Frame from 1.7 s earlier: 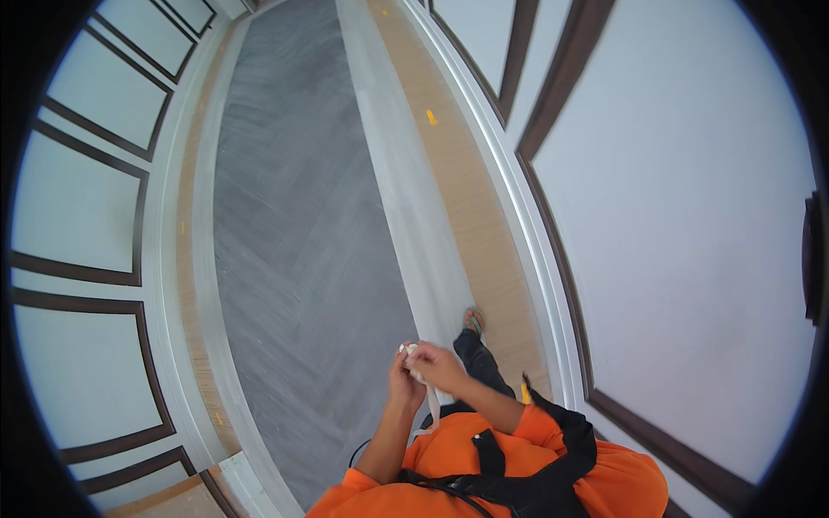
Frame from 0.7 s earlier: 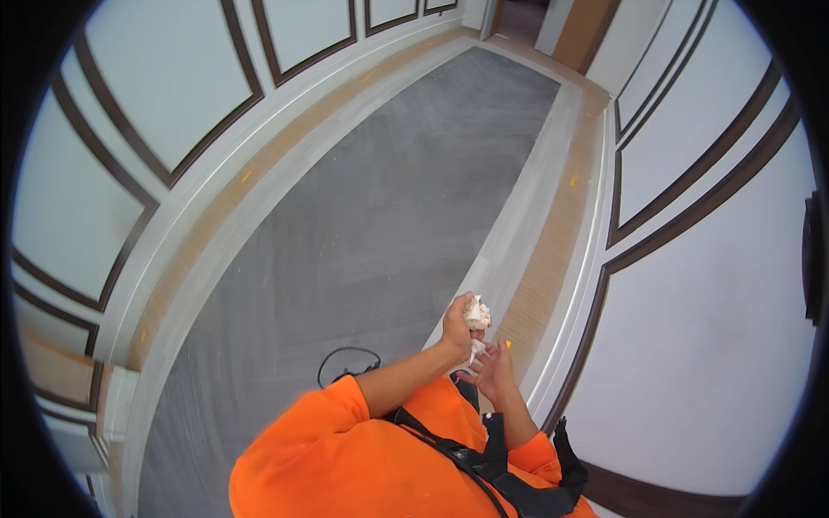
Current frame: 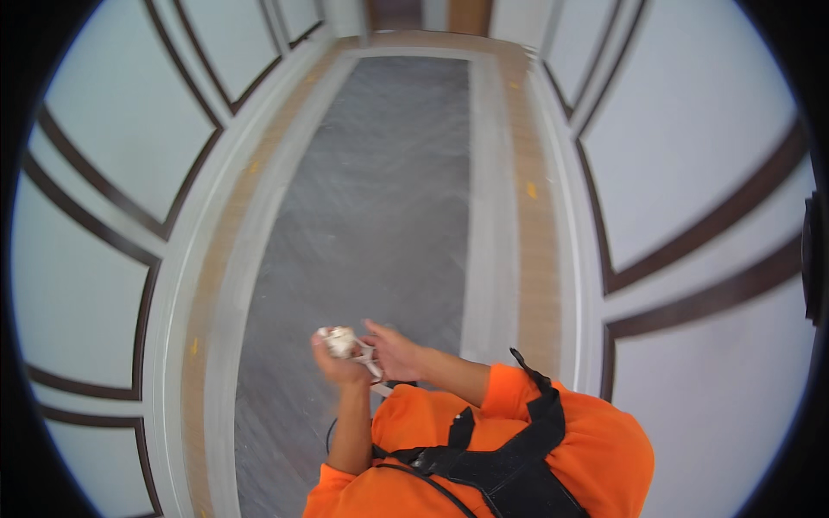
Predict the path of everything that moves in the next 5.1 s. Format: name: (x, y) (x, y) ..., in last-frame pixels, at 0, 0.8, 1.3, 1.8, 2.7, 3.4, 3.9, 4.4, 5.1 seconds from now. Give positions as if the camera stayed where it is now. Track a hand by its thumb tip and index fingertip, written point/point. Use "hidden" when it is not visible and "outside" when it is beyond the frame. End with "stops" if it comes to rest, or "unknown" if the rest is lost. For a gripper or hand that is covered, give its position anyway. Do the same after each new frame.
crumpled wad of masking tape: (341, 342) (279, 123) (246, 120) (232, 136) (287, 89) (282, 96) (294, 89) (303, 81) (295, 111)
short strip of masking tape: hidden hidden hidden hidden (247, 171) (259, 152) (298, 91) (275, 112) hidden
left hand: (315, 336)/(331, 328) (266, 153)/(286, 156) (240, 122)/(253, 117) (229, 136)/(232, 134) (288, 93)/(292, 90) (281, 103)/(285, 97) (292, 96)/(295, 92) (305, 84)/(297, 90) (296, 117)/(294, 116)
right hand: (372, 319)/(350, 344) (278, 116)/(275, 123) (241, 115)/(243, 116) (234, 112)/(237, 114) (245, 177)/(248, 175) (262, 142)/(266, 141) (309, 86)/(312, 86) (274, 110)/(274, 110) (282, 126)/(286, 129)

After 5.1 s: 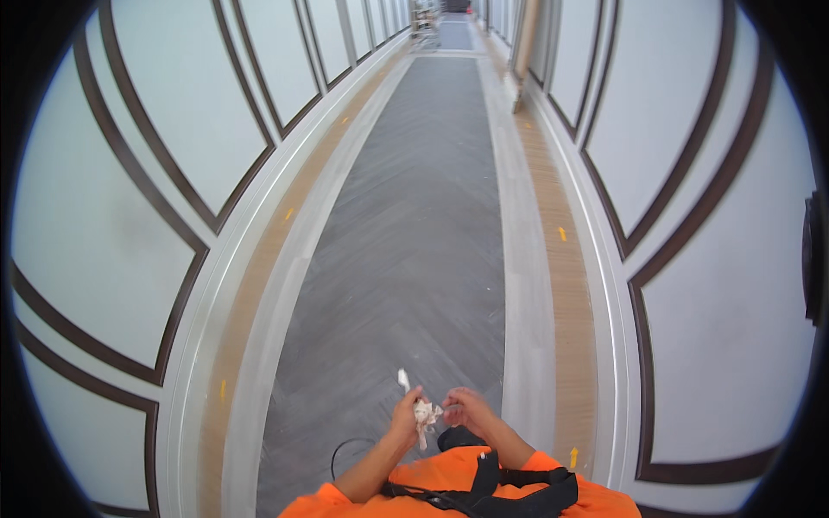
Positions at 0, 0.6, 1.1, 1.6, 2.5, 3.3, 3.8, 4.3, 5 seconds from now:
crumpled wad of masking tape: (424, 413) (407, 194) (400, 118) (381, 88) (366, 82) (394, 64) (406, 56) (430, 70) hidden
left hand: (413, 388)/(424, 401) (406, 188)/(405, 191) (391, 108)/(398, 111) (370, 99)/(380, 103) (363, 79)/(366, 81) (390, 51)/(388, 50) (401, 50)/(402, 54) (405, 61)/(402, 66) (410, 55)/(411, 57)
right hand: (451, 395)/(448, 399) (410, 181)/(391, 190) (400, 111)/(396, 116) (379, 82)/(379, 86) (371, 70)/(370, 72) (390, 52)/(387, 55) (407, 54)/(406, 57) (430, 68)/(433, 71) (438, 63)/(439, 64)

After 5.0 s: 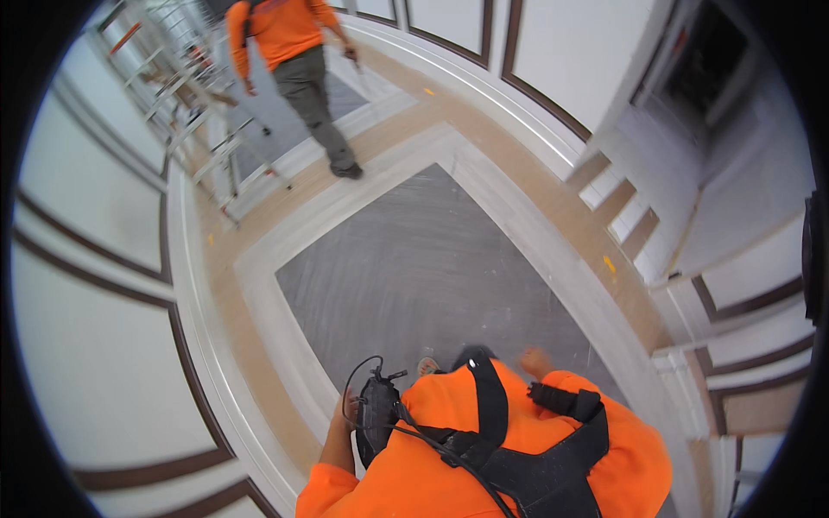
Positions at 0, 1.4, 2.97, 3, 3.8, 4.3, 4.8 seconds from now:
crumpled wad of masking tape: hidden (374, 71) hidden hidden outside hidden hidden
left hand: (352, 387)/(364, 394) (284, 123)/(287, 125) (292, 36)/(295, 37) (291, 36)/(294, 37) (262, 27)/(263, 29) (259, 26)/(259, 29) (255, 16)/(257, 18)
right hand: (518, 360)/(520, 354) (371, 67)/(374, 68) outside outside outside (301, 13)/(303, 13) (276, 11)/(278, 11)

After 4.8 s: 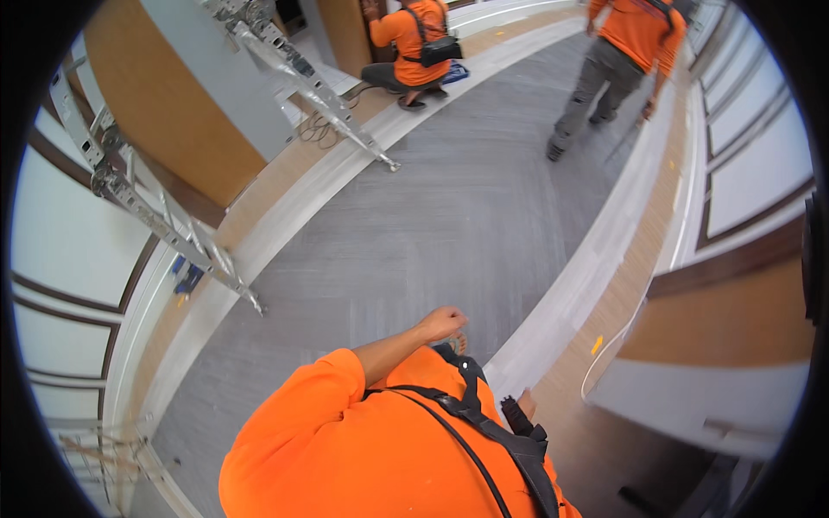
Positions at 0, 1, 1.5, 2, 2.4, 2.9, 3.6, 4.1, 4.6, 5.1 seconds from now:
crumpled wad of masking tape: hidden (587, 85) (574, 43) (560, 17) (549, 5) outside hidden hidden hidden hidden
left hand: (465, 318)/(461, 324) (588, 79)/(591, 89) (572, 38)/(574, 42) (557, 11)/(559, 16) (545, 1)/(545, 3) outside (493, 7)/(489, 9) (483, 3)/(480, 2) (483, 5)/(482, 5) (491, 6)/(490, 7)
right hand: (527, 389)/(517, 405) (588, 78)/(591, 86) (602, 86)/(601, 93) (610, 81)/(612, 87) (575, 10)/(575, 14) (560, 16)/(562, 17) (528, 16)/(530, 18) (535, 21)/(536, 23) stops

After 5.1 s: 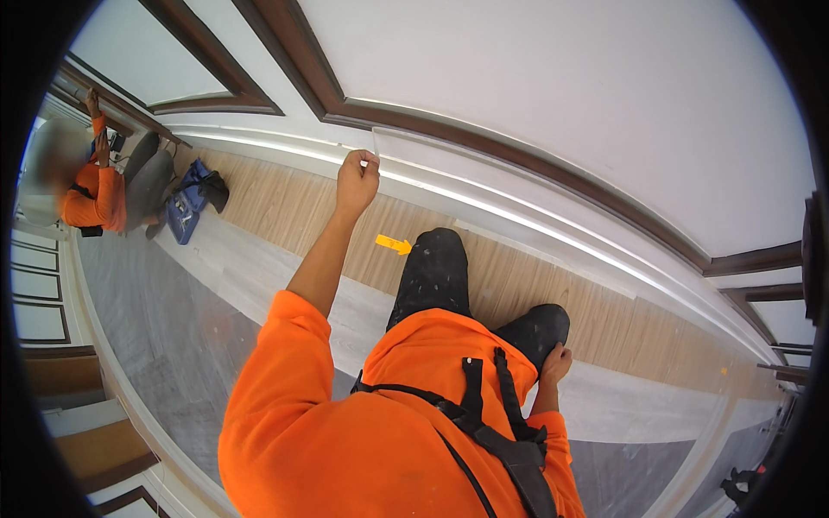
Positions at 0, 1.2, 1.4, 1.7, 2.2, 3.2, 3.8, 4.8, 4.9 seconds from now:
long strip of masking tape: (492, 163) (508, 239) (500, 252) (493, 274) (498, 276) (594, 304) (614, 346) (663, 343) (668, 349)
left hand: (375, 162)/(372, 161) (438, 268)/(441, 266) (437, 284)/(439, 281) (458, 334)/(457, 329) (440, 347)/(438, 346) (572, 337)/(573, 338) (577, 328)/(573, 330) (634, 380)/(633, 374) (633, 389)/(633, 384)
right hand: (561, 344)/(557, 354) (481, 167)/(456, 176) (475, 164)/(454, 171) (482, 176)/(475, 179) (549, 241)/(538, 246) (619, 281)/(601, 271) (660, 337)/(656, 339) (679, 340)/(674, 335) (699, 327)/(696, 323)

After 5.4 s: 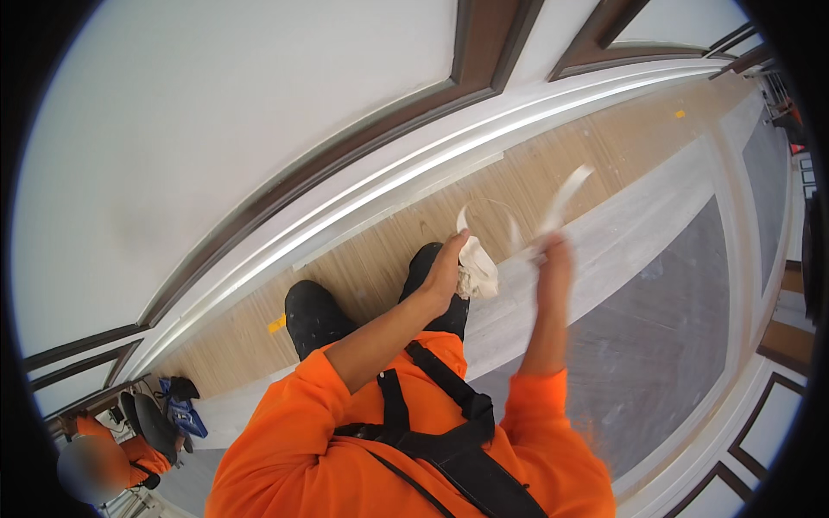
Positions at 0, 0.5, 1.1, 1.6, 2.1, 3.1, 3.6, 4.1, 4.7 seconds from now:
crumpled wad of masking tape: (475, 272) (367, 315) (420, 286) (465, 380) (472, 411) (475, 403) (471, 395) (463, 387) (426, 343)
long strip of masking tape: (538, 237) (408, 261) hidden hidden hidden hidden hidden hidden hidden
strip of masking tape: (395, 207) (395, 207) (395, 207) (395, 207) (395, 207) (396, 211) (382, 251) (391, 257) (431, 261)
left hand: (466, 236)/(480, 243) (357, 287)/(355, 286) (367, 282)/(393, 288) (306, 267)/(304, 271) (306, 261)/(305, 263) (324, 269)/(328, 267) (370, 304)/(370, 309) (378, 321)/(379, 325) (426, 394)/(425, 392)
right hand: (554, 237)/(543, 241) (468, 238)/(466, 235) (424, 274)/(428, 280) (481, 372)/(476, 377) (489, 407)/(484, 408) (492, 399)/(484, 400) (487, 389)/(482, 390) (481, 381)/(474, 387) (438, 344)/(444, 345)

